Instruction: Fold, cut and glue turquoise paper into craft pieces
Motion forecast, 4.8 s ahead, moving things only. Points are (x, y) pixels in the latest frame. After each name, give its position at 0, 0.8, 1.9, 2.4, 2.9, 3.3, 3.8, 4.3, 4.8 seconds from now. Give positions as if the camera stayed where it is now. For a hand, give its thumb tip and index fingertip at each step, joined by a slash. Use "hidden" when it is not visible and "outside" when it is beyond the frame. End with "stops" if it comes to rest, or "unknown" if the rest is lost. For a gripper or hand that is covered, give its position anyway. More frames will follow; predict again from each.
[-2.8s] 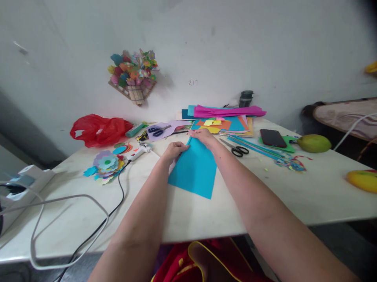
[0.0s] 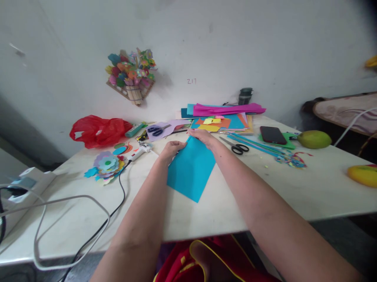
folded turquoise paper sheet: (191, 168) (190, 166) (189, 136) (195, 131) (195, 132) (193, 133) (191, 135) (190, 137) (188, 139)
left hand: (188, 144)/(186, 147) (185, 146)/(182, 149) (172, 134)/(171, 139) (185, 149)/(181, 153) (183, 143)/(180, 151) (181, 144)/(175, 149) (179, 141)/(174, 147) (175, 138)/(173, 146) (170, 136)/(172, 144)
right hand: (187, 132)/(188, 135) (191, 127)/(193, 134) (195, 132)/(196, 134) (203, 128)/(204, 132) (205, 129)/(207, 134) (202, 129)/(203, 133) (199, 130)/(201, 134) unknown

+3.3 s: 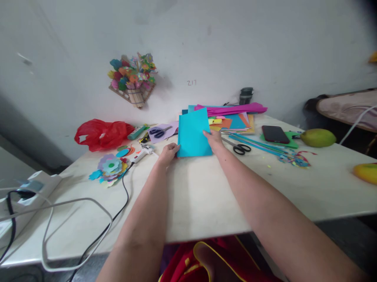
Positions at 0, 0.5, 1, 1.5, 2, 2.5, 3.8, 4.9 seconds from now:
folded turquoise paper sheet: (194, 134) (192, 136) (191, 138) (188, 140) (187, 143) (186, 148) (186, 152) (192, 138)
left hand: (183, 145)/(177, 150) (180, 142)/(176, 149) (176, 139)/(175, 147) (172, 137)/(174, 146) (174, 139)/(171, 146) (170, 137)/(167, 145) (170, 137)/(169, 142) (177, 141)/(174, 146)

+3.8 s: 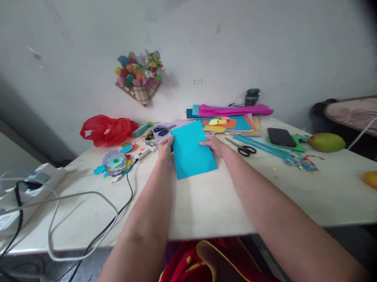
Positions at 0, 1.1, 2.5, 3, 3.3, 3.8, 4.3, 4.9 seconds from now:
folded turquoise paper sheet: (193, 150) (199, 137) (201, 144) stops
left hand: (175, 135)/(174, 140) (181, 140)/(179, 144) (178, 131)/(188, 133) (185, 134)/(198, 136) unknown
right hand: (198, 144)/(197, 143) (206, 135)/(207, 135) (187, 133)/(184, 134) (181, 134)/(181, 137) (183, 130)/(183, 137) (183, 137)/(178, 138) (186, 137)/(184, 139) (181, 139)/(178, 140)

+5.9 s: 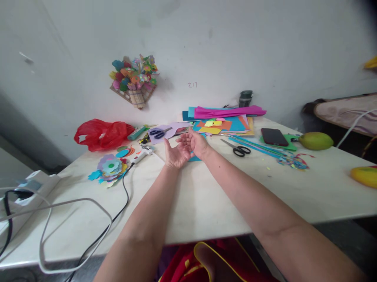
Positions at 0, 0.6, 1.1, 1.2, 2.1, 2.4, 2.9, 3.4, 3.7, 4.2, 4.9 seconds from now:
folded turquoise paper sheet: (194, 154) (194, 154) (194, 154) (194, 154) (198, 149) (198, 150) (196, 140) (185, 136) (184, 133) (190, 146) (191, 150)
black-handled scissors: (237, 149) (237, 149) (237, 149) (237, 149) (226, 144) (225, 141) (208, 137) (199, 146) (200, 150) (202, 149) (202, 147)
right hand: (189, 126)/(182, 137) (196, 125)/(200, 137) (225, 138)/(229, 136) (233, 139)/(236, 137) (225, 147)/(227, 142) (224, 146)/(225, 141) (206, 140)/(205, 137) (195, 149)/(199, 151) (197, 147)/(199, 152) (201, 142)/(202, 153) (203, 139)/(201, 152)

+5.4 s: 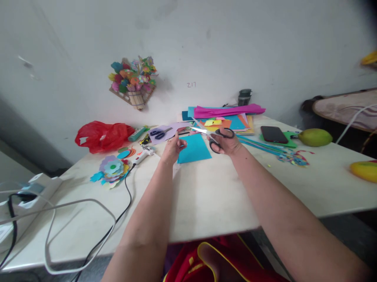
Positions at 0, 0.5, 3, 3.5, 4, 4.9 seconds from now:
folded turquoise paper sheet: (193, 149) (195, 148) (162, 106) (180, 142) (186, 146) (186, 144)
black-handled scissors: (212, 135) (210, 138) hidden (228, 131) (199, 140) (199, 140)
left hand: (178, 132)/(179, 144) (184, 154)/(180, 153) (149, 115)/(148, 109) (176, 144)/(175, 143) (181, 148)/(177, 148) (181, 147)/(179, 149)
right hand: (215, 126)/(209, 140) (204, 134)/(207, 138) unknown

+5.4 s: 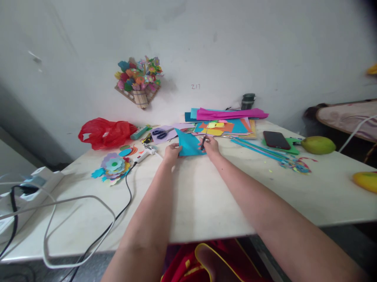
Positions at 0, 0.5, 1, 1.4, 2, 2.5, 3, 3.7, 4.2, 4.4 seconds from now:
folded turquoise paper sheet: (189, 145) (178, 140) (179, 141) (177, 139) (176, 139) (174, 141) stops
black-handled scissors: (204, 140) (201, 143) (197, 148) (197, 151) (206, 153) (202, 154) stops
left hand: (184, 145)/(181, 144) (177, 148)/(174, 147) (177, 148)/(175, 145) (176, 147)/(174, 145) (175, 145)/(173, 144) (176, 144)/(176, 143) (174, 144)/(174, 144) (177, 144)/(176, 143) stops
right hand: (200, 138)/(201, 138) (196, 140)/(198, 140) (191, 146)/(192, 145) (193, 150)/(195, 154) (202, 153)/(203, 158) (199, 154)/(199, 159) (199, 150)/(201, 158) (199, 150)/(199, 156) stops

